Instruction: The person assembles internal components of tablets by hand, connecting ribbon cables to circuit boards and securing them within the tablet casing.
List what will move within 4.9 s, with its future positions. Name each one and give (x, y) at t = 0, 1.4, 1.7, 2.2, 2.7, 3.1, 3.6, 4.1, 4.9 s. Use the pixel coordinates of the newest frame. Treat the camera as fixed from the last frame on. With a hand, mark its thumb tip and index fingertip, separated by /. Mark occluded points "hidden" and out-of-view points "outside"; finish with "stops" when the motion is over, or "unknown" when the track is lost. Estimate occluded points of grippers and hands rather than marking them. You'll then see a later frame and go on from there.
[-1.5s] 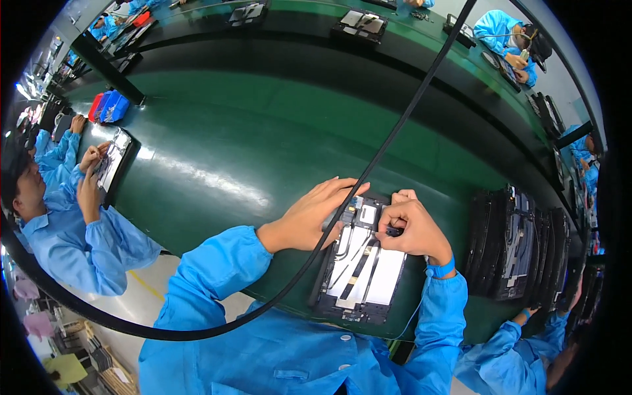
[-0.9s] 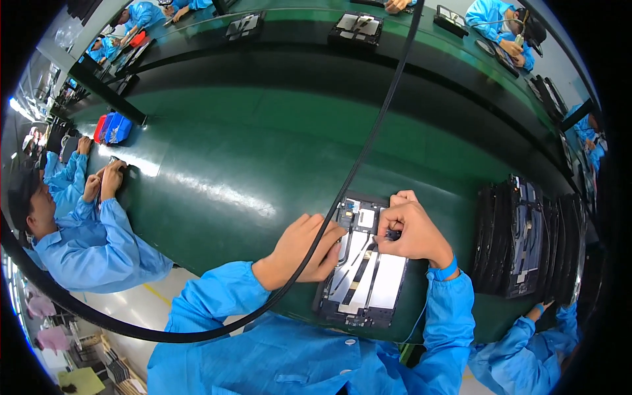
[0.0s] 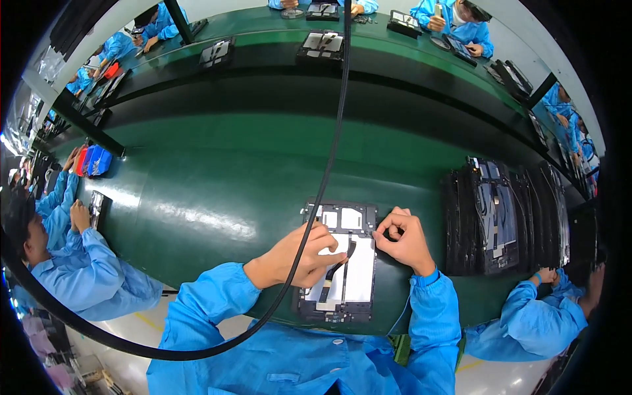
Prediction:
left hand: (319, 264)/(345, 259) (338, 263)/(356, 250) (338, 264)/(360, 251) (341, 266)/(364, 249) (344, 267)/(364, 251) (347, 269)/(364, 252) (347, 265)/(362, 248) (345, 262)/(360, 249) (340, 249)/(349, 246)
right hand: (376, 236)/(382, 235) (376, 240)/(380, 238) (376, 242)/(380, 240) (376, 242)/(380, 239) (376, 242)/(380, 240) (363, 226)/(367, 224) (360, 221)/(358, 212) (372, 241)/(364, 202) (374, 238)/(369, 196)

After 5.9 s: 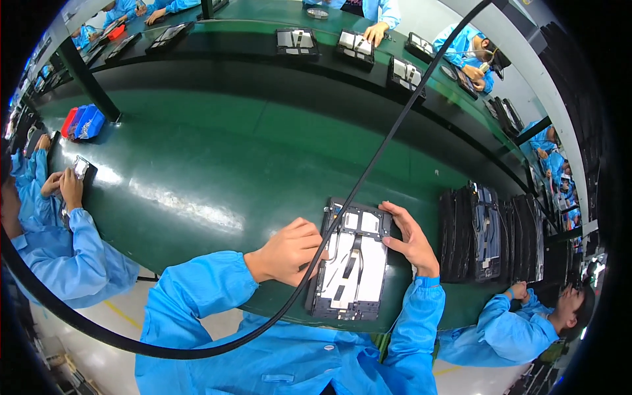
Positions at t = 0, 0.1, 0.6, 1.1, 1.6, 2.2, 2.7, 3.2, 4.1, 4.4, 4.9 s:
left hand: (313, 259)/(324, 257) (312, 260)/(325, 258) (309, 266)/(324, 261) (293, 267)/(305, 265) (302, 290)/(313, 283) (303, 290)/(311, 283) (303, 271)/(314, 264) (305, 283)/(312, 276) (304, 272)/(313, 265) stops
right hand: (383, 244)/(383, 205) (383, 244)/(382, 206) (384, 234)/(383, 206) (331, 271)/(331, 265) (336, 281)/(337, 276) (332, 257)/(335, 253) (337, 255)/(332, 249) (336, 252)/(330, 245) stops

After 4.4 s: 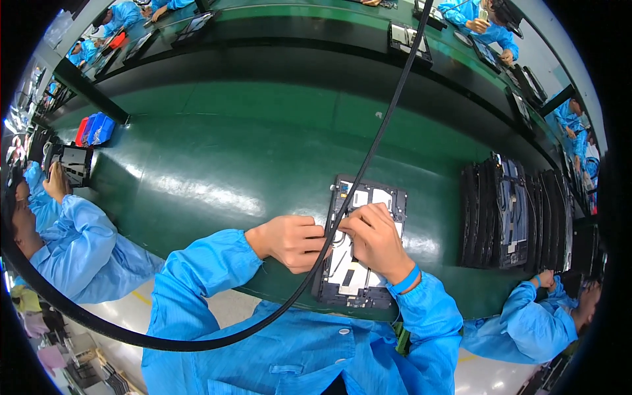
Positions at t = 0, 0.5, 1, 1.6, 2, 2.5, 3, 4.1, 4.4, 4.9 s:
open black tablet assembly: (362, 243) (364, 243) (364, 242) (365, 240) (364, 232) (372, 232) (372, 235) (361, 244) (365, 248) (346, 245)
left hand: (314, 257)/(326, 248) (311, 256)/(327, 248) (314, 253)/(326, 245) (317, 256)/(322, 251) (317, 255)/(327, 246) (321, 251)/(327, 243) (326, 245)/(328, 240) (323, 223)/(330, 216) stops
right hand: (352, 230)/(343, 225) (352, 230)/(341, 223) (349, 229)/(341, 223) (340, 222)/(339, 214) (340, 223)/(339, 213) (338, 221)/(340, 213) (344, 215)/(343, 210) (345, 208)/(347, 199) (347, 208)/(344, 195) (350, 207)/(351, 199)

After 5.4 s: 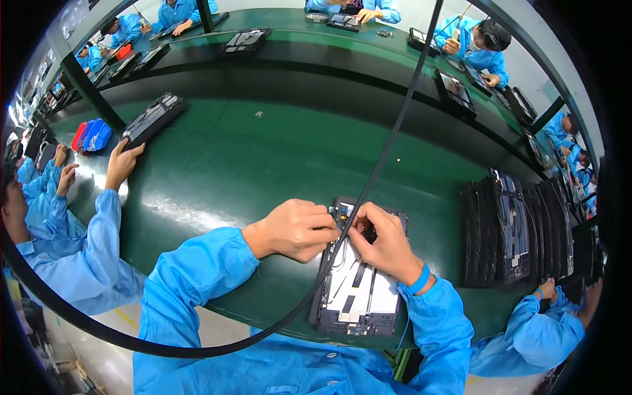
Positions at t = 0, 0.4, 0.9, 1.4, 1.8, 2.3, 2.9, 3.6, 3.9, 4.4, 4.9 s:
open black tablet assembly: (362, 268) (368, 274) (367, 269) (337, 162) (301, 115) stops
open black tablet assembly: (513, 226) (513, 226) (513, 226) (516, 216) (523, 202) (387, 237) (346, 243) (334, 266) (335, 257) (332, 245) (328, 260)
left hand: (320, 240)/(332, 235) (322, 235)/(330, 232) (324, 341)/(352, 342) (322, 224)/(347, 222) (321, 253)/(325, 248) unknown
right hand: (350, 229)/(353, 223) (354, 227)/(350, 213) (493, 260)/(527, 232) (507, 264)/(532, 230) (523, 247)/(535, 228) (381, 295)/(378, 265) (349, 204)/(352, 184) (352, 211)/(351, 197) (352, 209)/(349, 197) (345, 207)/(354, 203) (340, 223)/(351, 212)

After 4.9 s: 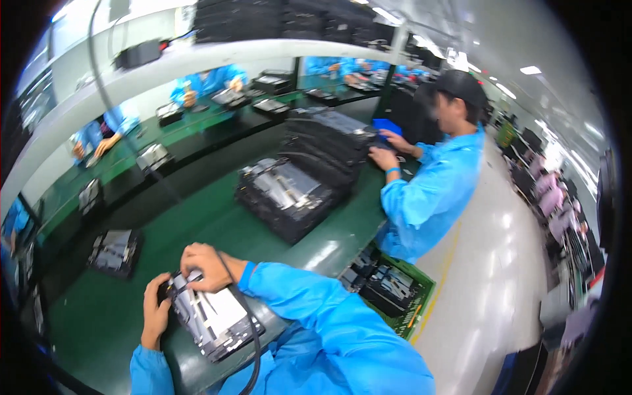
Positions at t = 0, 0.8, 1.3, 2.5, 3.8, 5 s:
left hand: (166, 304)/(165, 279) (190, 311)/(182, 278) (192, 313)/(187, 274) (187, 312)/(186, 295) (197, 311)/(197, 294) (194, 323)/(190, 307)
right hand: (191, 288)/(188, 276) (201, 286)/(192, 275) (203, 285)/(196, 276) (210, 287)/(212, 281) (211, 288)/(212, 281) (220, 299)/(219, 291)

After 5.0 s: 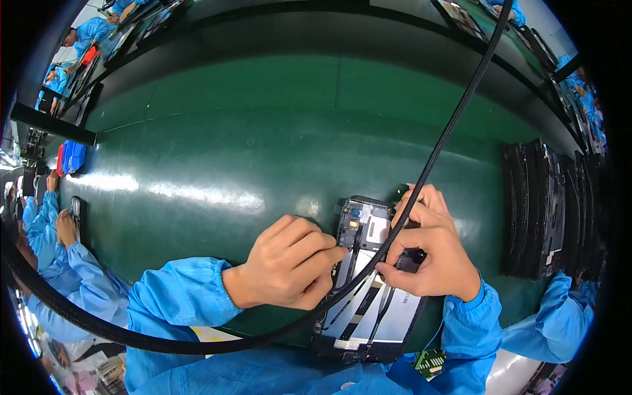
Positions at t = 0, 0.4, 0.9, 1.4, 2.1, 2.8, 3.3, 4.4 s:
left hand: (322, 269)/(340, 251) (329, 276)/(346, 246) (326, 271)/(352, 264) (357, 318)/(387, 302) (368, 321)/(404, 285) (380, 318)/(404, 286) (382, 307)/(402, 281) (394, 299)/(407, 280)
right hand: (386, 267)/(398, 262) (389, 274)/(399, 267) (418, 280)/(424, 275) (424, 266)/(437, 264) (423, 268)/(436, 267) (420, 259)/(430, 254) (412, 249)/(418, 239) (411, 248)/(417, 231)

